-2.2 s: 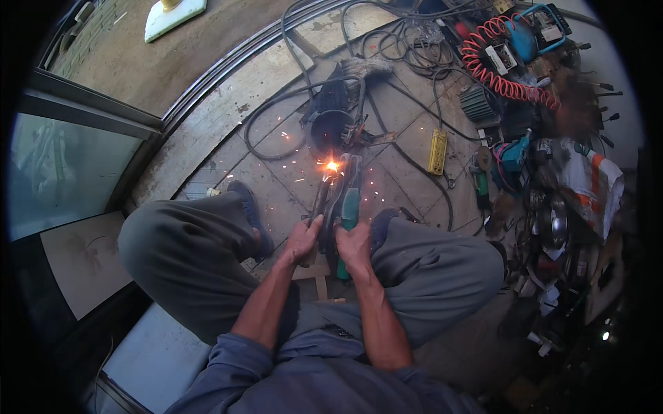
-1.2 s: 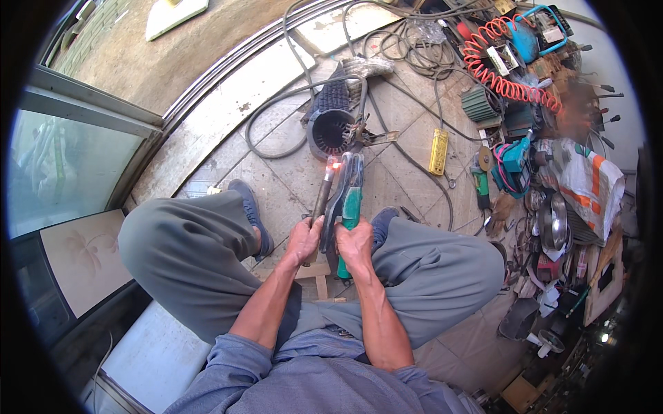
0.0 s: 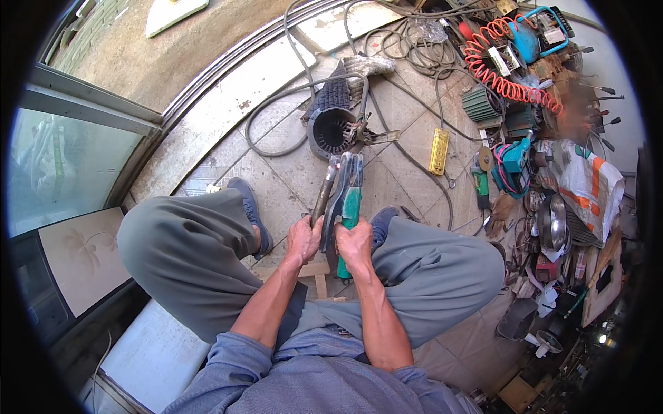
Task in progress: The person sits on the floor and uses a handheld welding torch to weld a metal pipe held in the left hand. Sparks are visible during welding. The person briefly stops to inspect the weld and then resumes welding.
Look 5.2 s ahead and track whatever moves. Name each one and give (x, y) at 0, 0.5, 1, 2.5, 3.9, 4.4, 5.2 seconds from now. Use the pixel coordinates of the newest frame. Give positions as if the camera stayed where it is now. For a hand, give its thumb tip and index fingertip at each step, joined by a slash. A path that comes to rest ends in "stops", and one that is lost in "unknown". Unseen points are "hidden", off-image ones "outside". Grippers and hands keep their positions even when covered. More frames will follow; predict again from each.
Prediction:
green-handled welding electrode holder: (349, 211) (349, 211) (381, 207) (395, 208) (342, 208) (343, 207) (337, 208)
left hand: (322, 217)/(315, 226) (322, 217)/(316, 226) (328, 216)/(327, 228) (313, 212)/(330, 228) (327, 218)/(324, 224) stops
right hand: (339, 222)/(340, 225) (340, 223)/(340, 226) (367, 216)/(368, 221) (382, 225)/(379, 217) (330, 219)/(334, 224) (331, 219)/(334, 223) (334, 221)/(341, 224)

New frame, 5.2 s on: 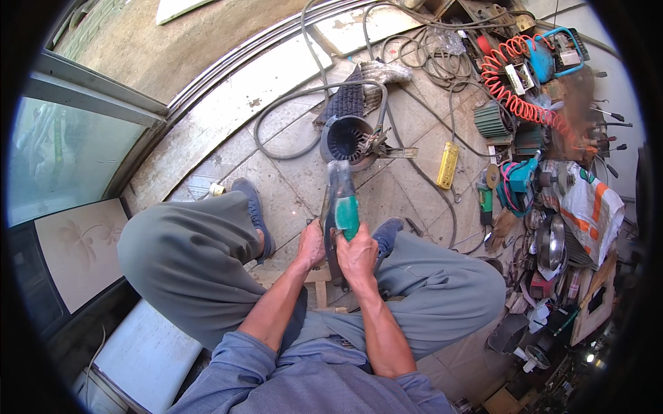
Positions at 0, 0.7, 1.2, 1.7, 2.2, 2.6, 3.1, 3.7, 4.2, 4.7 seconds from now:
green-handled welding electrode holder: (345, 218) (360, 219) (353, 219) (354, 218) (353, 219) (356, 220) (361, 218) (353, 218) stops

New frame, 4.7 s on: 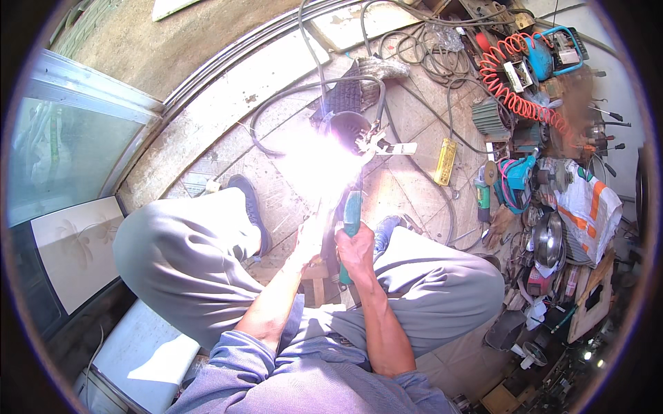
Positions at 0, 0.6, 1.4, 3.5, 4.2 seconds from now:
left hand: (330, 232)/(331, 218) (332, 220)/(329, 227) (338, 221)/(336, 236) (332, 226)/(328, 225) (333, 222)/(331, 228)

